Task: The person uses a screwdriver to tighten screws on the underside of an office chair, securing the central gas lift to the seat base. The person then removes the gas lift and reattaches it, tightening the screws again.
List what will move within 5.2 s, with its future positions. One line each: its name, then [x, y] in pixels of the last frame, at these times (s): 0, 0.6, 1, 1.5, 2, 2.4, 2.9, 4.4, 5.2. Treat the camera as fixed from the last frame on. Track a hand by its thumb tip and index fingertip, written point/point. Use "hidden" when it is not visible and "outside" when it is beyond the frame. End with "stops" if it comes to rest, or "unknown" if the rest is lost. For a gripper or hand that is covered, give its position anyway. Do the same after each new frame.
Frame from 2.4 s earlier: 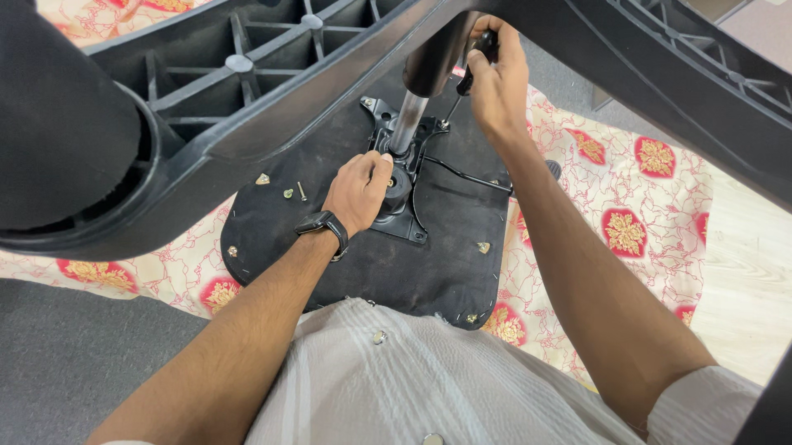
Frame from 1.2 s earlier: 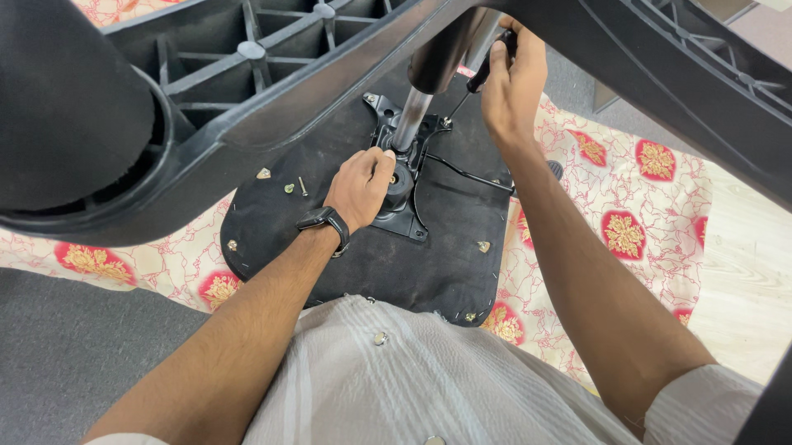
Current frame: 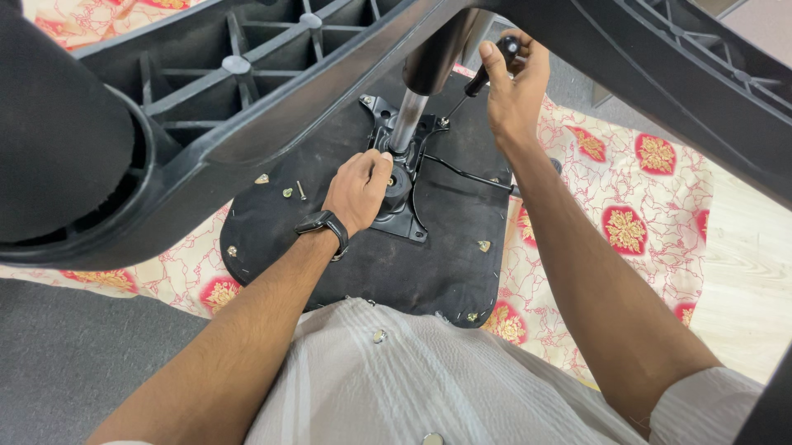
black-handled screwdriver: [475, 85] [471, 80] [470, 86] [470, 79] [470, 80] [476, 85] [479, 85] [465, 106] [453, 107]
right hand: [485, 45]/[504, 37] [465, 39]/[484, 37] [470, 45]/[502, 37] [491, 41]/[484, 27] [486, 44]/[495, 26] [484, 53]/[504, 43] [504, 56]/[512, 35] [458, 59]/[464, 61] [444, 121]/[468, 109]

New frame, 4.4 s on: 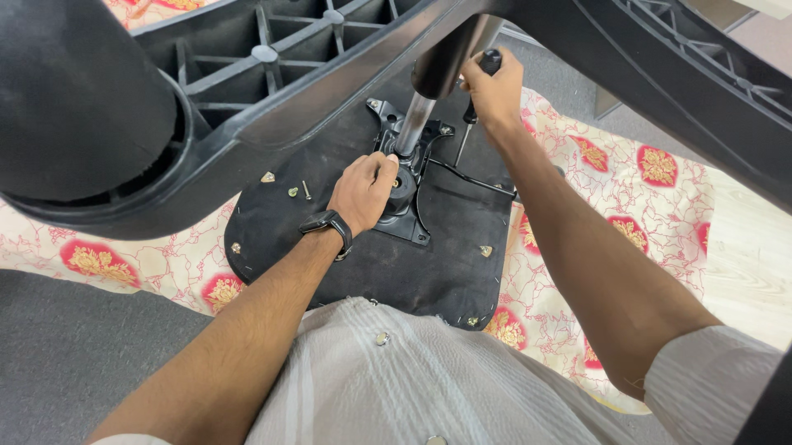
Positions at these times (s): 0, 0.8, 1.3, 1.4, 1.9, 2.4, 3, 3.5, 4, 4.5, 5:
black-handled screwdriver: [471, 111] [459, 112] [468, 105] [469, 103] [454, 112] [468, 116] [471, 96] [475, 103] [487, 112] [501, 117] [498, 132]
black office chair seat with mounting plate: [389, 205] [389, 205] [389, 205] [389, 205] [389, 205] [389, 205] [391, 200] [402, 186] [415, 182] [432, 173] [437, 172]
black star chair base with gas lift: [464, 15] [464, 15] [464, 15] [464, 15] [464, 15] [464, 15] [458, 23] [466, 25] [486, 27] [513, 32] [527, 52]
left hand: [393, 157]/[389, 181] [398, 159]/[394, 179] [397, 156]/[387, 180] [395, 155]/[387, 180] [401, 156]/[393, 179] [461, 107]/[417, 65] [473, 66]/[450, 64] [479, 75]/[454, 61] [496, 79]/[472, 70] [518, 74]/[493, 67] [507, 95]/[482, 82]
right hand: [465, 65]/[471, 67] [449, 126]/[473, 115] [461, 123]/[476, 119] [457, 124]/[483, 115] [448, 128]/[470, 116] [456, 119]/[464, 128] [459, 94]/[460, 103] [459, 98]/[461, 109] [463, 112]/[459, 132] [482, 94]/[473, 113] [484, 112]/[483, 126]

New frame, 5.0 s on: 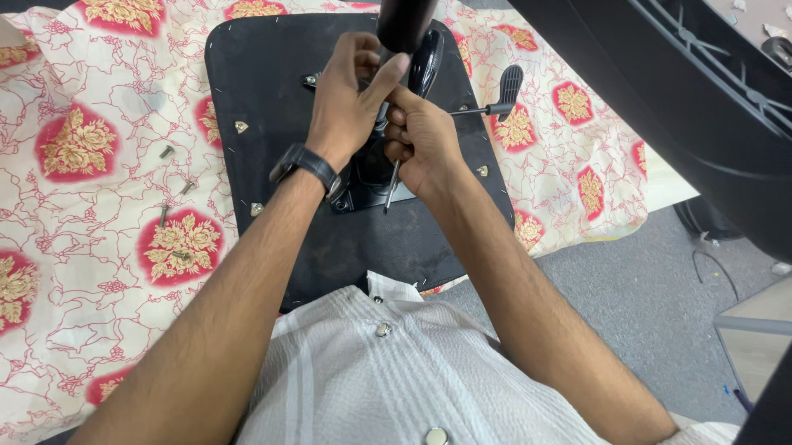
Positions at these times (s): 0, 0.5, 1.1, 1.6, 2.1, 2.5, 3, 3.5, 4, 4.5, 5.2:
black-handled screwdriver: [412, 101] [409, 125] [402, 147] [389, 153] [381, 179] [338, 128] [298, 46] [297, 28] stops
black office chair seat with mounting plate: [365, 161] [368, 168] [375, 177] [370, 182] [381, 177] stops
black star chair base with gas lift: [408, 10] [422, 11] [429, 26] [422, 37] outside stops
silver screw: hidden [361, 129] [311, 169] [305, 200] stops
silver screw: [309, 80] [309, 80] [309, 80] [309, 80] [309, 80] [309, 80] [309, 80] [325, 84] stops
left hand: [407, 60]/[379, 49] [373, 139]/[363, 125] [313, 162]/[307, 157] [308, 194]/[305, 189] [312, 136]/[305, 139] [326, 83]/[331, 94] outside outside outside outside outside
right hand: [390, 83]/[395, 100] [380, 110]/[384, 125] [382, 129]/[373, 151] [360, 147]/[361, 162] [351, 143]/[353, 160] [334, 127]/[334, 118] [345, 120]/[340, 124] [342, 124]/[336, 128] stops

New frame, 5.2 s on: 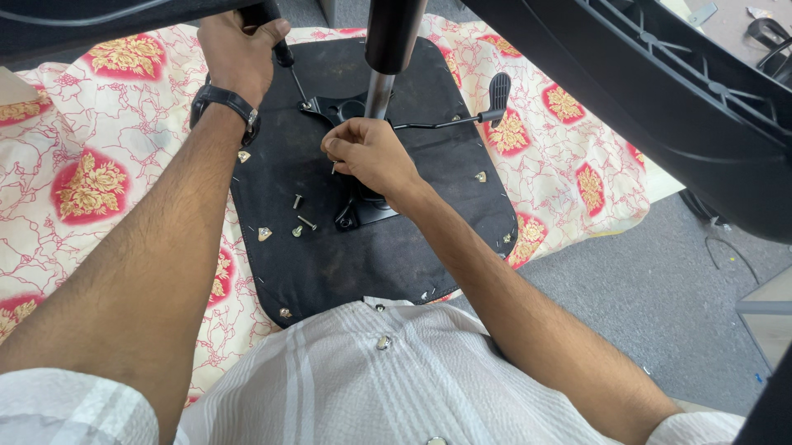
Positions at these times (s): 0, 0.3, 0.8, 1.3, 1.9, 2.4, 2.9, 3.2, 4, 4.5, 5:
silver screw: [306, 105] [307, 103] [307, 104] [300, 103] [303, 104] [290, 101] [292, 101] [294, 100] [288, 108] stops
left hand: [282, 24]/[265, 15] [291, 20]/[273, 12] [308, 35]/[273, 26] [294, 33]/[294, 21] [284, 38]/[284, 30] [300, 36]/[290, 18] [261, 40]/[260, 29] [289, 47]/[275, 33] [293, 46]/[281, 24] [284, 44]/[282, 17] [286, 46]/[279, 19]
right hand: [329, 141]/[324, 148] [328, 140]/[324, 146] [326, 142]/[322, 147] [286, 37]/outside [268, 8]/[277, 34] [261, 7]/[275, 22] [261, 7]/[277, 12] [284, 27]/[290, 14] outside/[270, 3] outside/[277, 9] [264, 3]/[266, 12]

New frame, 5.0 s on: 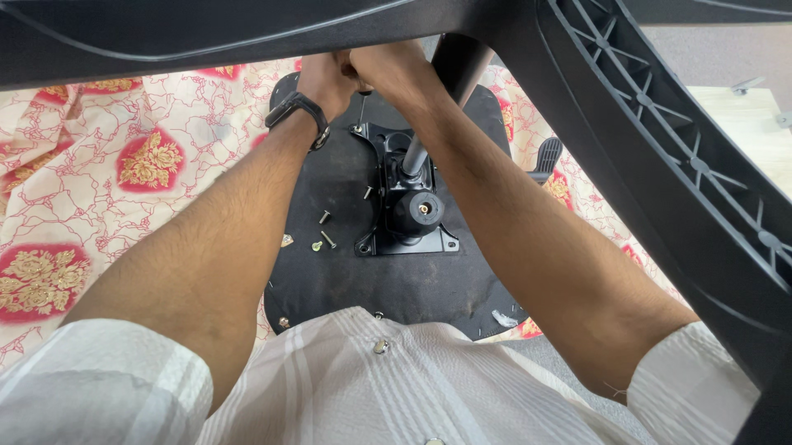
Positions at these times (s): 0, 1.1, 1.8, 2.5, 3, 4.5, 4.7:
black-handled screwdriver: [365, 89] [357, 105] [359, 96] [359, 93] [362, 94] [355, 89] [356, 87]
black star chair base with gas lift: [480, 17] [491, 16] [502, 19] [495, 20] [503, 16] outside outside
left hand: [368, 78]/[367, 55] [347, 58]/[358, 66] [365, 73]/[359, 61] [356, 78]/[363, 66] [359, 80]/[361, 81] [364, 82]/[371, 76] [361, 84]/[369, 90]
right hand: [358, 41]/[358, 48] outside/[379, 18] outside/[388, 0] outside/[399, 11] outside [370, 57]/[380, 62] [373, 53]/[383, 59]

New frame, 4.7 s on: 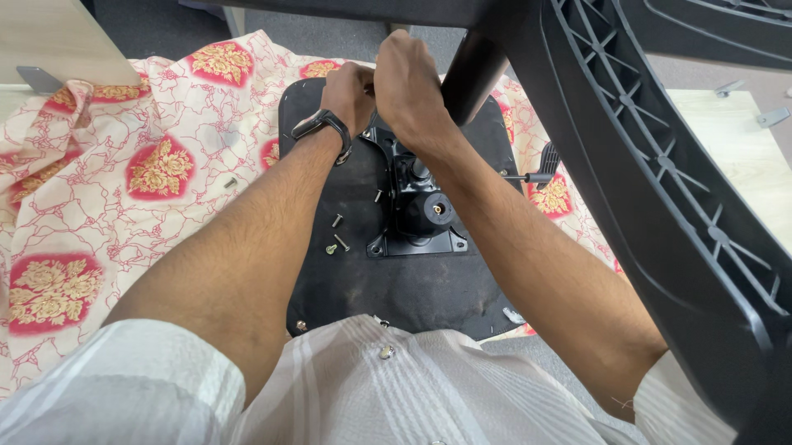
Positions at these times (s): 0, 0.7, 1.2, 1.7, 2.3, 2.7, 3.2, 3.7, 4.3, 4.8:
left hand: [375, 87]/[382, 94] [386, 95]/[393, 79] [388, 95]/[391, 78] [387, 95]/[391, 81] [388, 98]/[384, 86] [373, 89]/[376, 64] [373, 102]/[376, 91] [371, 114]/[376, 101] [337, 127]/[350, 109] [382, 105]/[383, 121]
right hand: [388, 57]/[398, 63] [398, 42]/[397, 63] [383, 42]/[397, 47] [387, 48]/[397, 56] [376, 55]/[391, 63] [387, 37]/[396, 47] [365, 66]/[381, 53] [367, 86]/[382, 93] [388, 118]/[391, 74] [378, 123]/[388, 94]

